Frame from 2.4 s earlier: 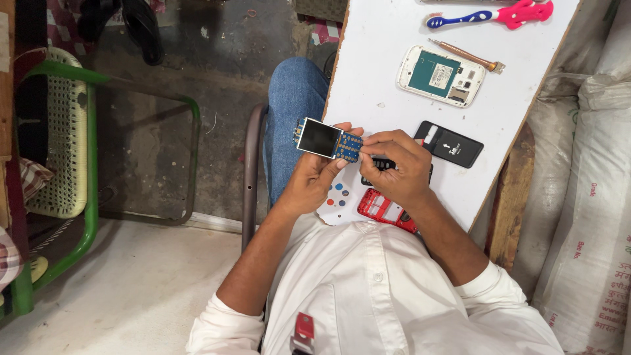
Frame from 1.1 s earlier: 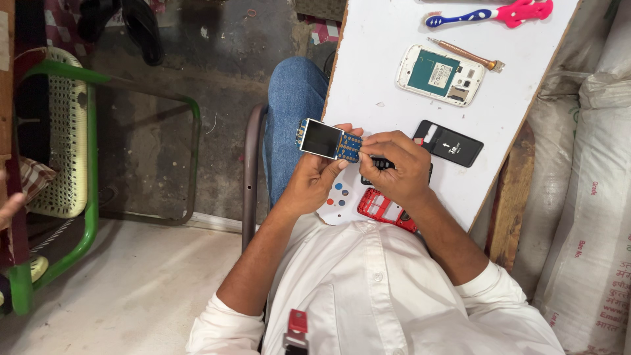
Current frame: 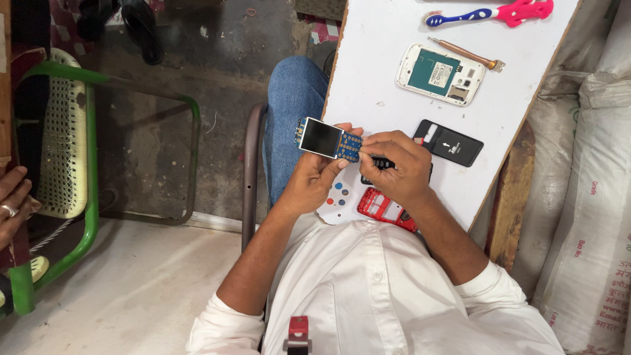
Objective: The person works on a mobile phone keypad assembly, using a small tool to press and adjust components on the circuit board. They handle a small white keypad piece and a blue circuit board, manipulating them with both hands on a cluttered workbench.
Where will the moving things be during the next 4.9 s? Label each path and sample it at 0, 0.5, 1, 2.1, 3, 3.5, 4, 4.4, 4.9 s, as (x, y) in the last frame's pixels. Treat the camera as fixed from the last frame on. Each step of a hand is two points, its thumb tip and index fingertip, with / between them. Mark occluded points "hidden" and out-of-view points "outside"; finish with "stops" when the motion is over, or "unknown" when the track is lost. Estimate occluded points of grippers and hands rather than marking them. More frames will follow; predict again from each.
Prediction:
left hand: (347, 160)/(350, 128) (345, 158)/(347, 126) (335, 153)/(347, 126) (349, 158)/(357, 133) stops

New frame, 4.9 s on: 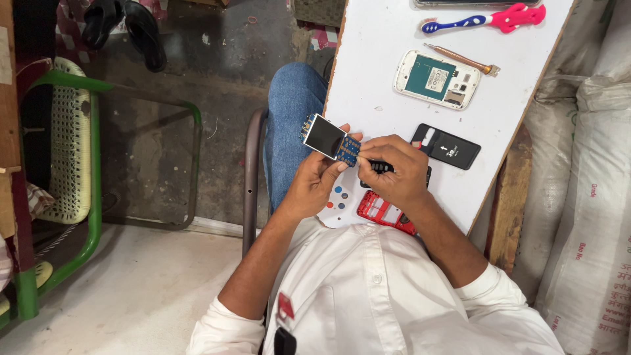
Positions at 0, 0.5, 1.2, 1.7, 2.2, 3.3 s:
small thin metal tool: (362, 154) (362, 154) (361, 153) (360, 154) (367, 157) (377, 175)
left hand: (345, 164)/(350, 136) (343, 161)/(345, 129) (339, 159)/(342, 127) (342, 161)/(343, 127) (336, 157)/(345, 128) (336, 169)/(364, 149)
right hand: (359, 157)/(365, 152) (360, 157)/(364, 152) (358, 157)/(363, 151) (357, 156)/(362, 153) (365, 158)/(367, 152) (380, 176)/(380, 170)

